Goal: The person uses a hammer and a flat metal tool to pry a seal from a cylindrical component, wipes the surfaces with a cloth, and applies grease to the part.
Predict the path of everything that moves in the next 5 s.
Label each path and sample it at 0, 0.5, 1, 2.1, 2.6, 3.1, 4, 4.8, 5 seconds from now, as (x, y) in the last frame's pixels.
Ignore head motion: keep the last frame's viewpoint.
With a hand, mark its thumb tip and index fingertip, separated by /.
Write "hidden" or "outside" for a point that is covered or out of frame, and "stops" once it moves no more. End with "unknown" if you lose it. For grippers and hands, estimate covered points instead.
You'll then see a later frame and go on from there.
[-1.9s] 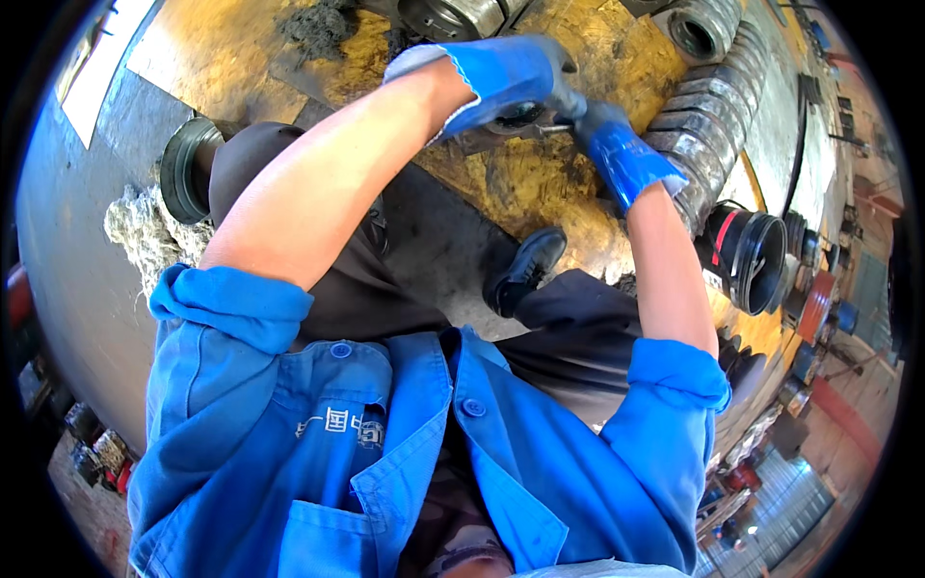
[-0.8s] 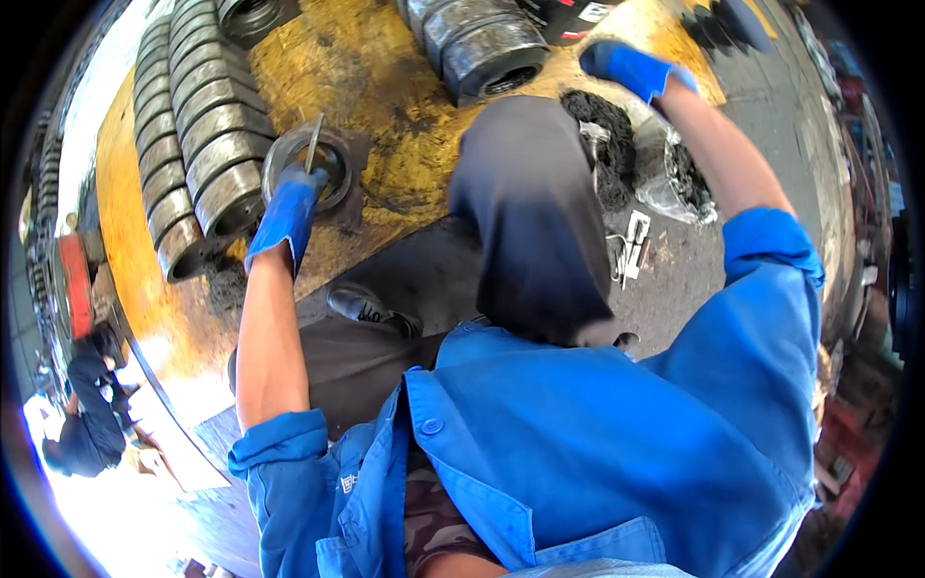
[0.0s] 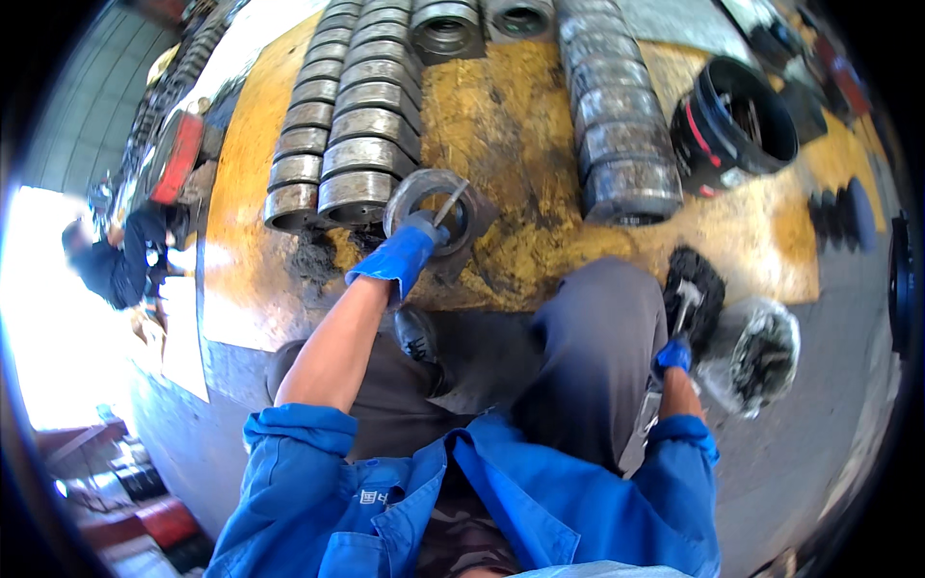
claw hammer: (685, 308) (728, 262) (807, 137) (479, 200) (467, 197) (449, 197) (441, 201) (458, 213) (439, 201)
long steel bolt: (449, 204) (478, 195) (496, 190) (459, 202) (455, 203) hidden hidden hidden hidden
left hand: (446, 234)/(439, 223) (466, 228)/(464, 224) (483, 221)/(483, 220) (457, 222)/(458, 220) (451, 208)/(461, 205) (451, 205)/(462, 198) (449, 217)/(460, 207) (455, 222)/(466, 210) (451, 203)/(465, 192)
right hand: (667, 343)/(670, 342) (728, 315)/(728, 319) (805, 191)/(794, 187) (472, 231)/(481, 232) (464, 234)/(479, 226) (447, 234)/(464, 214) (441, 239)/(463, 229) (459, 249)/(473, 239) (442, 234)/(459, 220)

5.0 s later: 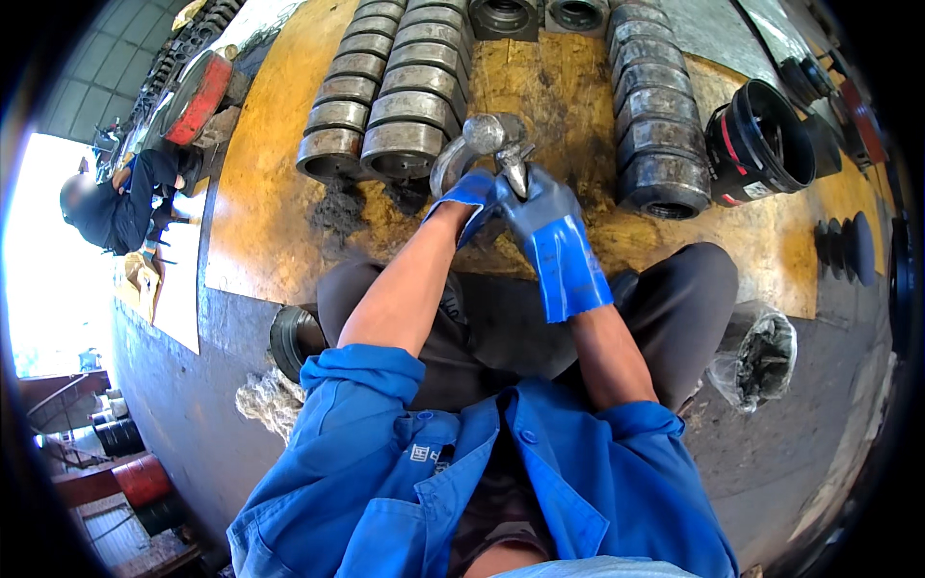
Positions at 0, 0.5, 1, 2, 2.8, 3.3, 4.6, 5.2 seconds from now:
cylindrical steel bearing housing: (468, 171) (468, 171) (468, 171) (468, 171) (468, 171) (468, 171) (487, 184) (480, 181)
claw hammer: (504, 155) (508, 160) (488, 142) (716, 317) hidden hidden hidden hidden
long steel bolt: hidden hidden hidden (509, 201) (511, 206) (512, 234) (663, 153) (675, 136)
flat metal strip: hidden hidden hidden hidden hidden hidden (606, 155) (621, 125)
left hand: (501, 164)/(512, 157) (498, 191)/(503, 185) (473, 200)/(471, 198) (486, 219)/(489, 212) (484, 222)/(483, 217) (515, 224)/(512, 214) (450, 187)/(442, 185) (449, 170)/(436, 171)
right hand: (503, 187)/(517, 177) (506, 190)/(523, 184) (478, 179)/(480, 177) (706, 329)/(704, 336) (617, 115)/(621, 87) (539, 239)/(533, 234) (635, 167)/(631, 166) (649, 135)/(628, 138)

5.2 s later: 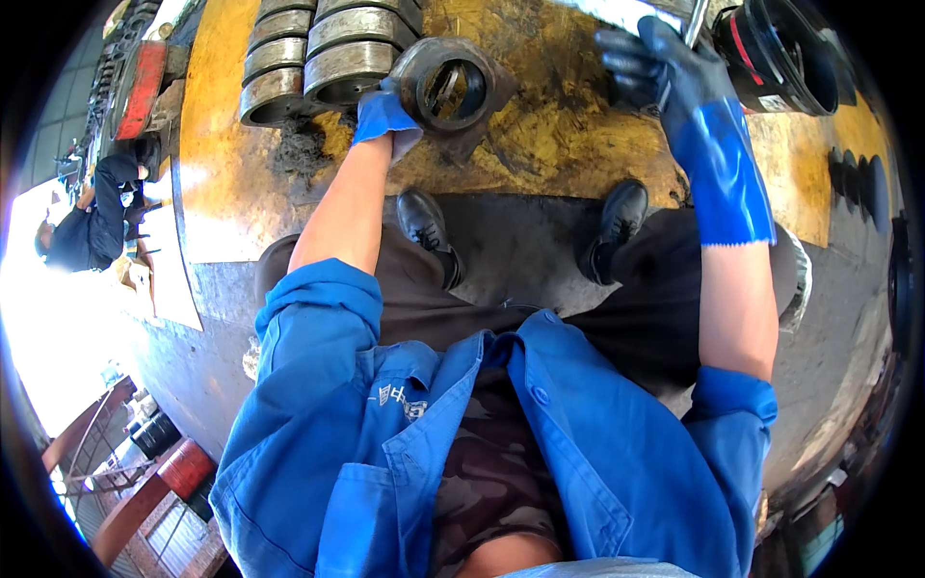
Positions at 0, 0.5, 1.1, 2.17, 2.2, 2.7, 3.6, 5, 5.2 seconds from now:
long steel bolt: (692, 32) (502, 6) (342, 40) (330, 91) (400, 42) (341, 76) (247, 151) (272, 121) (286, 98)
flat metal strip: (614, 12) outside (281, 20) hidden hidden hidden (194, 142) (220, 112) (229, 98)
rectangular metal trowel: (697, 327) (697, 327) (697, 327) (710, 358) (708, 393) (837, 117) (424, 171) (526, 142) (517, 166)
left hand: (405, 85)/(393, 87) (472, 10)/(507, 17) (286, 17)/outside (317, 24)/outside (325, 20)/outside (234, 130)/(246, 98) (200, 185)/(209, 157) (206, 107)/(219, 80) (222, 86)/(236, 59)
right hand: (655, 26)/(626, 29) outside (852, 118)/(829, 100) (712, 388)/(713, 391) (710, 395)/(712, 397) (836, 160)/(836, 134) (427, 177)/(433, 176) (539, 135)/(541, 131) (528, 157)/(528, 155)

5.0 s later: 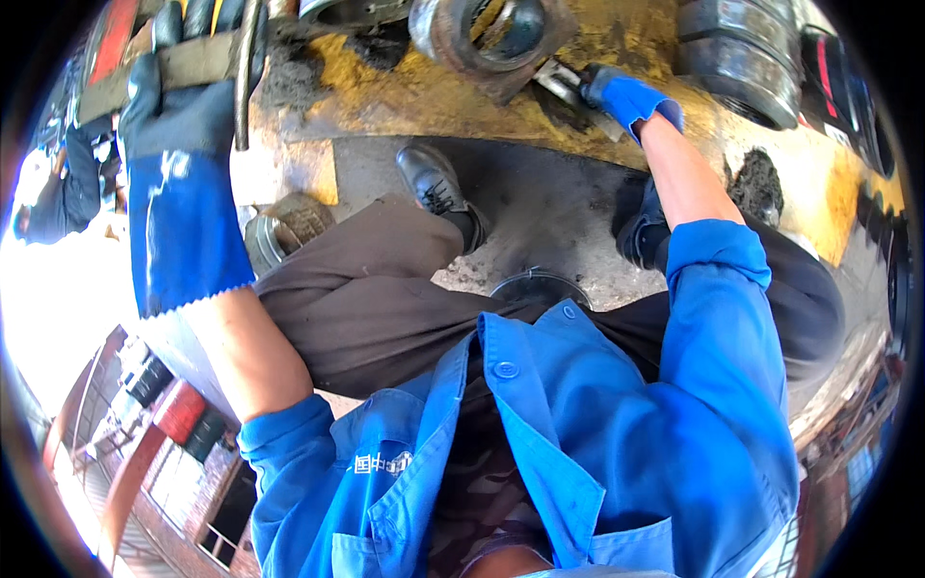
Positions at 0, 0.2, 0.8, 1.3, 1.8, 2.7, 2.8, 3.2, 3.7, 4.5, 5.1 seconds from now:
long steel bolt: (246, 69) (267, 32) (332, 2) outside outside outside outside hidden hidden hidden outside
flat metal strip: (162, 72) (171, 50) outside outside outside outside outside hidden hidden hidden outside
rectangular metal trowel: (575, 95) (559, 121) (559, 118) (615, 70) (602, 58) (592, 66) (596, 70) (573, 156) (599, 151) (642, 109) outside
left hand: (138, 73)/(159, 25) (158, 34)/outside outside outside outside outside outside unknown
right hand: (587, 86)/(587, 81) (570, 109)/(569, 105) (571, 117)/(571, 108) (617, 59)/(616, 61) (583, 54)/(580, 57) (587, 58)/(588, 61) (595, 66)/(591, 71) (569, 160)/(579, 164) (593, 151)/(598, 150) (638, 110)/(641, 108) outside

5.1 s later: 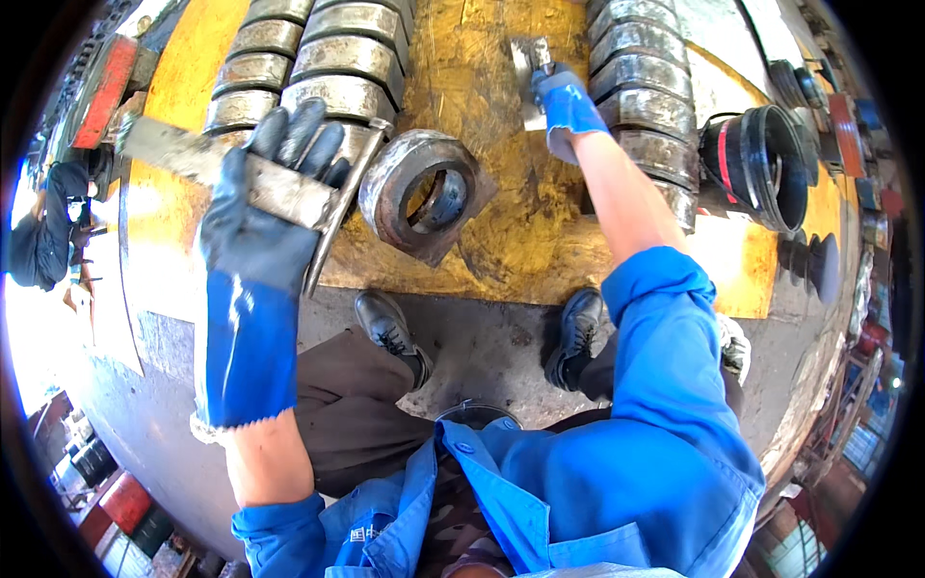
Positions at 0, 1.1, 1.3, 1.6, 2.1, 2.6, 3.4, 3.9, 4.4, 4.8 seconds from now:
cylindrical steel bearing housing: (425, 194) (425, 194) (425, 194) (425, 194) (425, 194) (425, 194) (423, 191) (443, 193) (478, 227) (467, 227)
long steel bolt: (343, 207) (354, 211) (356, 221) (366, 219) (402, 198) (473, 277) (700, 216) (728, 255) (700, 246) (709, 264)
flat metal strip: (227, 171) (272, 176) (282, 182) (277, 185) (316, 162) (382, 176) (710, 166) (740, 214) (715, 194) (725, 191)
rectangular metal trowel: (533, 81) (702, 437) (672, 436) hidden hidden hidden hidden hidden hidden hidden
left hand: (229, 155)/(285, 112) (294, 151)/(334, 126) (300, 165)/(340, 140) (274, 190)/(315, 159) (304, 136)/(361, 94) (413, 185)/(478, 149) (342, 186)/(361, 187) (381, 182)/(388, 187) (450, 218)/(486, 197) (490, 231)/(519, 209)
right hand: (534, 76)/(539, 74) (713, 426)/(712, 428) (687, 430)/(683, 433) (650, 379)/(649, 379) (806, 263)/(796, 237) (471, 255)/(442, 254) (735, 194)/(705, 157) (753, 238)/(732, 208) (732, 232)/(714, 206) (740, 241)/(713, 213)

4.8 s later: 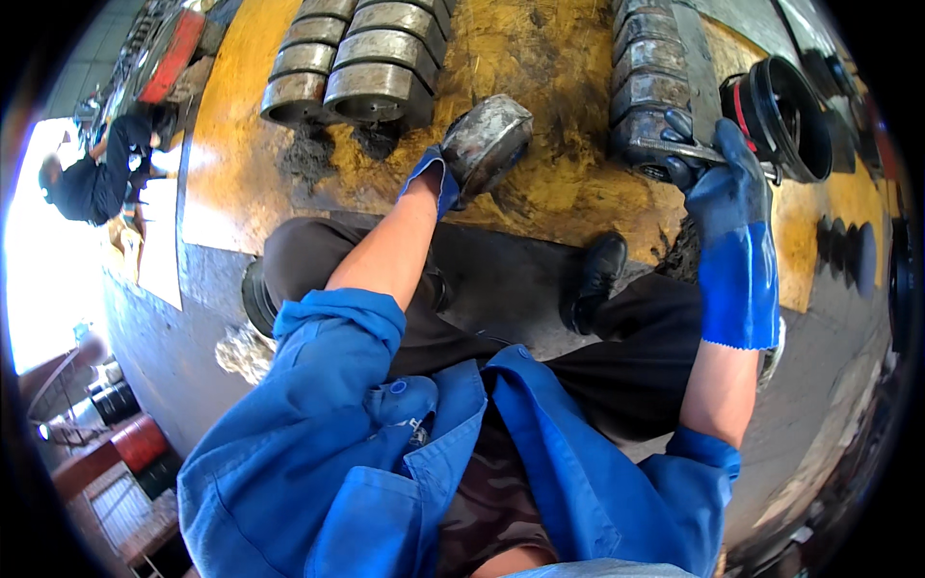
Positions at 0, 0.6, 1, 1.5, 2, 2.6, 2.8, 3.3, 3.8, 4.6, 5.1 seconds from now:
cylindrical steel bearing housing: (486, 144) (513, 170) (526, 195) (504, 195) (493, 180) (501, 174) stops
long steel bolt: (701, 155) (690, 144) (690, 142) (722, 177) (704, 172) hidden hidden hidden hidden hidden hidden
flat metal strip: (699, 79) (678, 64) (679, 59) (715, 95) (693, 91) hidden hidden hidden hidden hidden hidden
thin greasy seal ring: hidden hidden (527, 200) (501, 199) (483, 179) (488, 173) (489, 175) (483, 173) (483, 171) (486, 172) (453, 86)
left hand: (505, 147)/(530, 127) (487, 195)/(500, 191) (517, 227)/(527, 225) (468, 205)/(472, 207) (478, 144)/(479, 132) (488, 153)/(465, 158) (505, 160)/(477, 163) (493, 162)/(480, 167) (478, 186)/(482, 179) (484, 166)/(473, 164) (412, 81)/(415, 93)
right hand: (723, 122)/(699, 108) (709, 109)/(681, 93) (713, 109)/(691, 92) (748, 140)/(715, 129) (721, 134)/(694, 133) unknown

